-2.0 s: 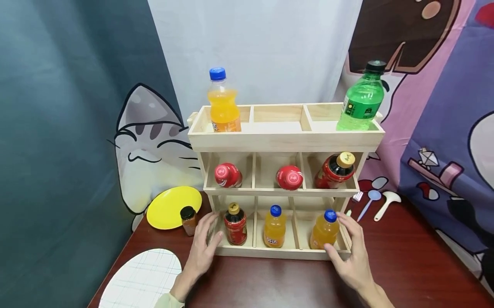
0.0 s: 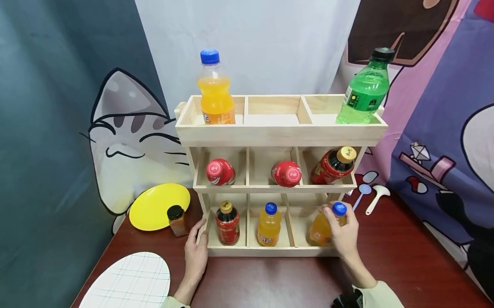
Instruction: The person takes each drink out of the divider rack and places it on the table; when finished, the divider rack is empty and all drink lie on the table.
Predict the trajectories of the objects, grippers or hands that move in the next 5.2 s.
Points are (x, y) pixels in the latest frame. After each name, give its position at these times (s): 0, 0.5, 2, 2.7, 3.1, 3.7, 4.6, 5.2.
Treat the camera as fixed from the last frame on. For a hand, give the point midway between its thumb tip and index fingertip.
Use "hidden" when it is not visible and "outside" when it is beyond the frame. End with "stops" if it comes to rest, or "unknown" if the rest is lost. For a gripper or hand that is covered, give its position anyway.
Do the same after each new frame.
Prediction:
small orange soda bottle with blue cap: (326, 225) (356, 216) (416, 224) (416, 226) stops
right hand: (330, 208) (362, 196) (425, 206) (437, 206) (438, 196) (365, 200) (288, 213) (262, 218)

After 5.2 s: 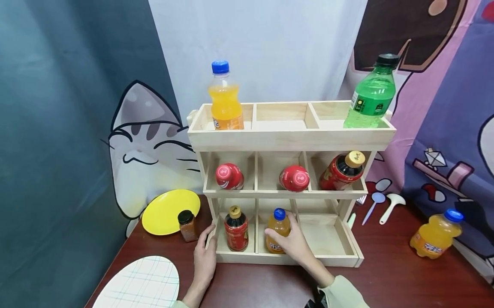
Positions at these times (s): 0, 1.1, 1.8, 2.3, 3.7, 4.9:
small orange soda bottle with blue cap: (277, 231) (278, 231) (288, 225) (305, 223) (386, 222) (403, 226)
right hand: (271, 223) (273, 222) (282, 214) (300, 211) (381, 206) (404, 208)

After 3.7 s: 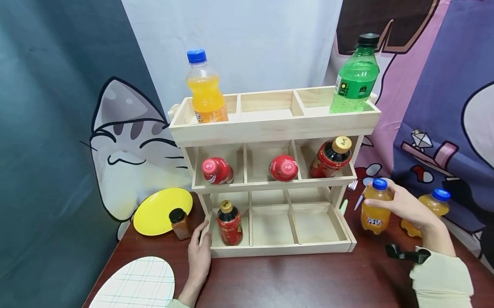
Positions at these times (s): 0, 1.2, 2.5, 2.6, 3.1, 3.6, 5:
small orange soda bottle with blue cap: (376, 207) (393, 210) stops
right hand: (371, 192) (393, 192) (389, 177) (383, 176) (350, 187) (332, 198) (243, 212)

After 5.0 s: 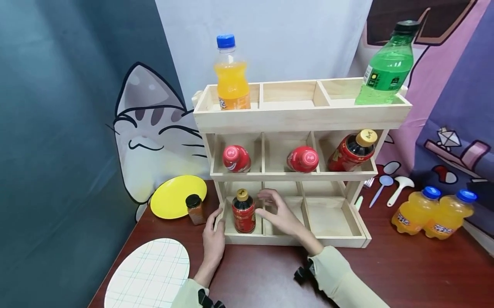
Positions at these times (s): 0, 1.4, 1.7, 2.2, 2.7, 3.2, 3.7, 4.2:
small dark tea bottle with red label and gold cap: (243, 212) (244, 212) (244, 212) (245, 212) (248, 209) (259, 207) (287, 211) (322, 204)
right hand: (259, 202) (239, 207) (239, 208) (240, 207) (243, 203) (254, 200) (283, 205) (321, 196)

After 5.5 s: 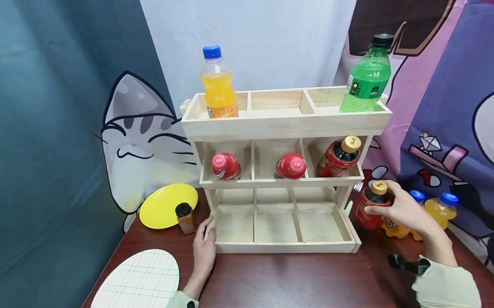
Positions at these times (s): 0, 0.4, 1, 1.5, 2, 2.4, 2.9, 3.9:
right hand: (373, 197) (370, 198) (370, 200) (373, 199) (378, 178) (363, 166) (338, 152) (344, 151)

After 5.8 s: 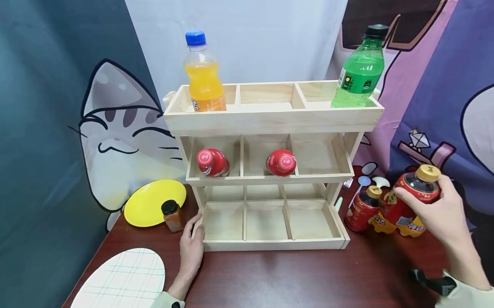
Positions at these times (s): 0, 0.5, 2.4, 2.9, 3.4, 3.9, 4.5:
large dark tea bottle with red label and gold cap: (410, 196) (428, 216) hidden (434, 239) stops
right hand: (413, 181) (428, 198) unknown

